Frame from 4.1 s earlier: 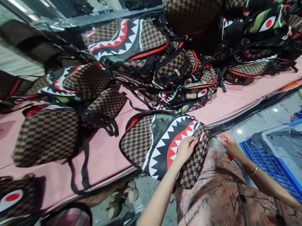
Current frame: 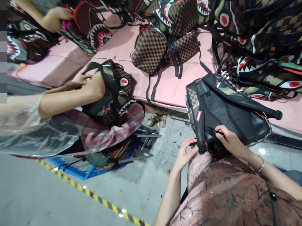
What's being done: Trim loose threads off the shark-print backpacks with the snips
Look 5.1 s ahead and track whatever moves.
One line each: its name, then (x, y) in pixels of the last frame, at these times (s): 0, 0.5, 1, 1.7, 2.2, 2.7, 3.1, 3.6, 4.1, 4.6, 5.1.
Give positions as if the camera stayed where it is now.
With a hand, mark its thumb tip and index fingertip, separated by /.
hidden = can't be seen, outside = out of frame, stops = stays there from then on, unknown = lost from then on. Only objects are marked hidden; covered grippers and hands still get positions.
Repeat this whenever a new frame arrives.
red-handled thread snips: (217, 132) (222, 133) (221, 135) (220, 139) (220, 137) (219, 136) (217, 137) (205, 123) (197, 116) (206, 114) (206, 130)
left hand: (198, 148)/(197, 142) (212, 148)/(206, 136) (209, 147)/(203, 134) (210, 146)/(203, 132) (211, 146)/(204, 131) (210, 146)/(203, 130) (208, 146)/(202, 131) (199, 137)/(199, 139) (200, 137)/(182, 125) (192, 135)/(194, 132) (196, 136)/(196, 132)
right hand: (218, 134)/(215, 132) (222, 133)/(219, 132) (223, 135)/(220, 135) (222, 139)/(218, 136) (224, 137)/(219, 136) (222, 136)/(216, 135) (221, 137)/(215, 137) (197, 131)/(203, 131) (190, 122)/(193, 123) (206, 115)/(202, 113) (208, 131)/(204, 129)

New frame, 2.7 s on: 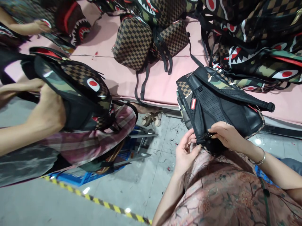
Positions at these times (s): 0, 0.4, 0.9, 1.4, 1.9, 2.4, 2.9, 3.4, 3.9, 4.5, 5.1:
red-handled thread snips: (211, 134) (209, 135) (196, 121) (186, 115) (195, 112) (196, 129) (197, 128) (199, 129) (200, 128) (224, 122) (206, 130)
left hand: (202, 146)/(194, 129) (200, 146)/(193, 130) (190, 137)/(190, 138) (191, 137)/(171, 125) (181, 136)/(184, 132) (185, 136)/(186, 132) (187, 137)/(189, 133) (190, 136)/(191, 133) (192, 136)/(193, 132) (193, 136)/(194, 134) (196, 135)/(196, 133)
right hand: (215, 133)/(208, 134) (213, 135)/(207, 136) (187, 131)/(194, 129) (179, 122)/(183, 122) (195, 113)/(191, 111) (198, 131)/(195, 127) (201, 130)/(197, 129) (201, 131)/(199, 130) (203, 130)/(200, 130) (218, 116)/(215, 111) (207, 131)/(203, 126)

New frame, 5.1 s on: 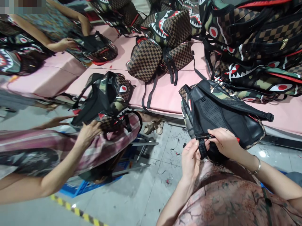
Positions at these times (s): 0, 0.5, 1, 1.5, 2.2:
red-handled thread snips: (209, 137) (209, 137) (208, 136) (210, 132) (225, 127)
left hand: (200, 141)/(201, 139) (202, 141)/(203, 140) (200, 142)/(201, 139) (202, 141)/(207, 139) (197, 150)/(199, 144)
right hand: (211, 137)/(207, 133) (211, 137)/(207, 134) (212, 136)/(207, 134) (201, 136)/(204, 135) (216, 118)/(222, 121)

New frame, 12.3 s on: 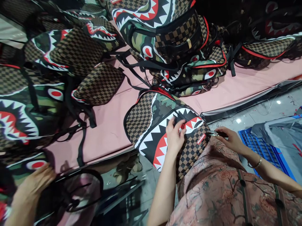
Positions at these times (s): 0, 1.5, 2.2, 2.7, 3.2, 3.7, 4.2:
red-handled thread snips: (218, 134) (217, 126) (212, 129) (209, 130) (205, 136) (203, 139) (209, 152)
left hand: (187, 128)/(185, 123) (204, 133)/(205, 134) (191, 132)/(194, 136) (193, 144)/(194, 147) (192, 144)/(194, 148) (191, 145)/(192, 150) (189, 144)/(192, 150)
right hand: (218, 136)/(216, 132) (216, 129)/(214, 126) (212, 130)/(209, 130) (211, 130)/(208, 131) (206, 134)/(204, 136) (207, 140)/(205, 138) (205, 153)/(206, 149)

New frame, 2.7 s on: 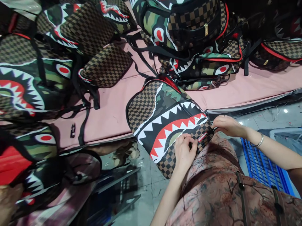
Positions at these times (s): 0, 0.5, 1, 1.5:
red-handled thread snips: (214, 129) (208, 135) (206, 138) (210, 152)
right hand: (215, 129)/(212, 129) (210, 132)/(207, 135) (210, 139)/(208, 137) (206, 152)/(208, 148)

